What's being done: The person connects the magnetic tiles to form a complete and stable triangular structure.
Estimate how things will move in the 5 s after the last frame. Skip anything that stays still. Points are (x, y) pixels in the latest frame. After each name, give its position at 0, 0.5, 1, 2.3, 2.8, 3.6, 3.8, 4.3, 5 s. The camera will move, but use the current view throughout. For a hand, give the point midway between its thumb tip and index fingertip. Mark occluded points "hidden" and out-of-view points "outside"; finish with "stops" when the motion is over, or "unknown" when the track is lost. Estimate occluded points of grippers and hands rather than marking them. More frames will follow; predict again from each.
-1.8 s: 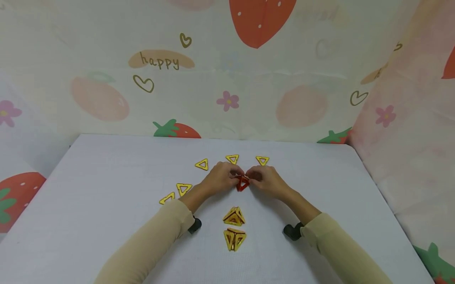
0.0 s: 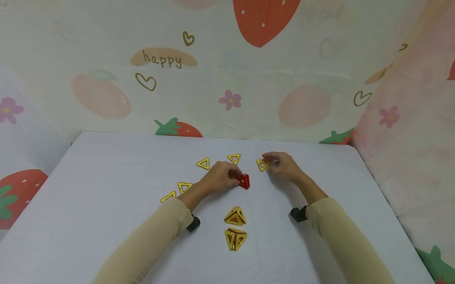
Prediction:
yellow triangular magnetic tile: (262, 165) (260, 172) (259, 174) (254, 180) (255, 179) (254, 179) (254, 179) (252, 178) (251, 175)
right hand: (260, 161) (258, 167) (256, 169) (252, 174) (252, 174) (251, 172) (250, 172) (246, 171) (244, 173)

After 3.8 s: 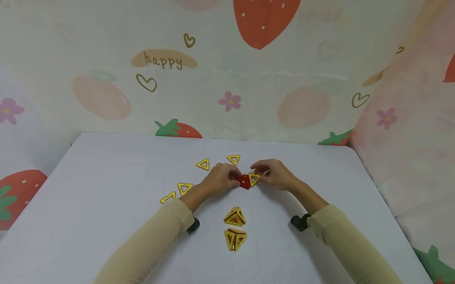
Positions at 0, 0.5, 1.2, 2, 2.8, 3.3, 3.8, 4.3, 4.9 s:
red magnetic tile pyramid: (245, 181) (245, 181) (244, 182) (244, 182) (241, 194) (239, 198) stops
left hand: (238, 178) (238, 178) (238, 178) (238, 178) (234, 188) (233, 193) (232, 195) (225, 185) (200, 158)
right hand: (250, 172) (246, 172) (243, 173) (244, 177) (241, 187) (240, 191) (237, 193) (237, 185) (239, 163)

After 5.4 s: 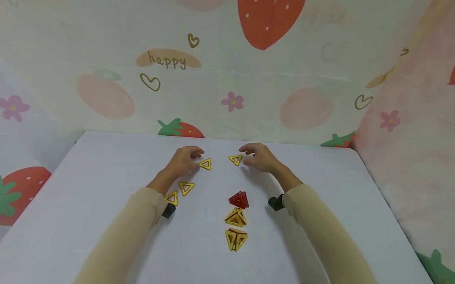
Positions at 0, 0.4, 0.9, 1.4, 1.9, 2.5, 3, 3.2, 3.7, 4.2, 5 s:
yellow triangular magnetic tile: (236, 159) (235, 159) (235, 162) (232, 167) stops
yellow triangular magnetic tile: (206, 164) (206, 164) (209, 165) (211, 166) (214, 167) (219, 169) (222, 169) (223, 169) stops
left hand: (201, 158) (204, 160) (206, 160) (208, 161) (211, 162) (216, 164) (218, 165) (218, 165) (218, 165) stops
right hand: (238, 155) (236, 158) (236, 161) (233, 164) (231, 165) (230, 165) (231, 165) (231, 165) (231, 164) stops

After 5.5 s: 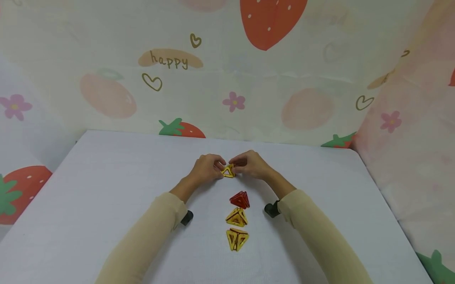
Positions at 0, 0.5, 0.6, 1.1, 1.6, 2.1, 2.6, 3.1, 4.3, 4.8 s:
yellow triangular magnetic tile: (188, 188) (188, 188) (188, 188) (188, 188) (188, 188) (188, 188) (191, 187) (198, 181) (214, 171) (217, 170)
left hand: (223, 169) (222, 169) (222, 169) (211, 166) (193, 174) (190, 180) (193, 180) (198, 176) (212, 166) (214, 164)

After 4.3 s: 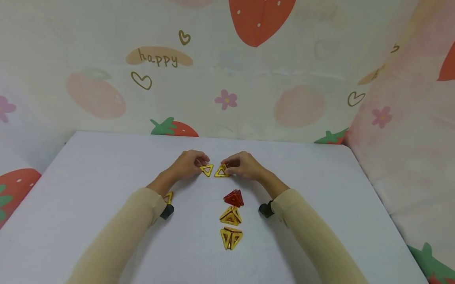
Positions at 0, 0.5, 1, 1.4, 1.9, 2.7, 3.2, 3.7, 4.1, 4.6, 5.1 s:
yellow triangular magnetic tile: (208, 170) (211, 169) (212, 170) (213, 169) (214, 169) (214, 169) (215, 167) (217, 166) stops
left hand: (205, 165) (207, 163) (209, 163) (212, 164) (214, 165) (213, 163) (215, 163) (219, 162) (218, 165) stops

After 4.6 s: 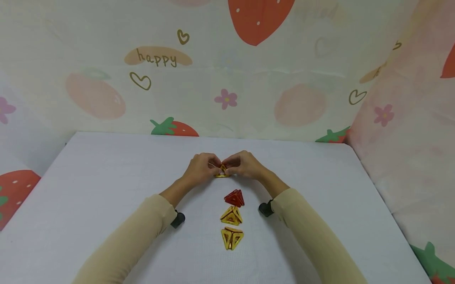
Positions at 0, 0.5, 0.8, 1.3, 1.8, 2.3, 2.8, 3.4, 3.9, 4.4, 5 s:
yellow triangular magnetic tile: hidden hidden hidden hidden hidden (167, 202) (167, 202) (166, 200) (169, 196) (184, 185) (193, 179)
left hand: (219, 166) (218, 167) (218, 167) (217, 165) (217, 166) (209, 170) (186, 182) (169, 194) (171, 189) (184, 180) (193, 175)

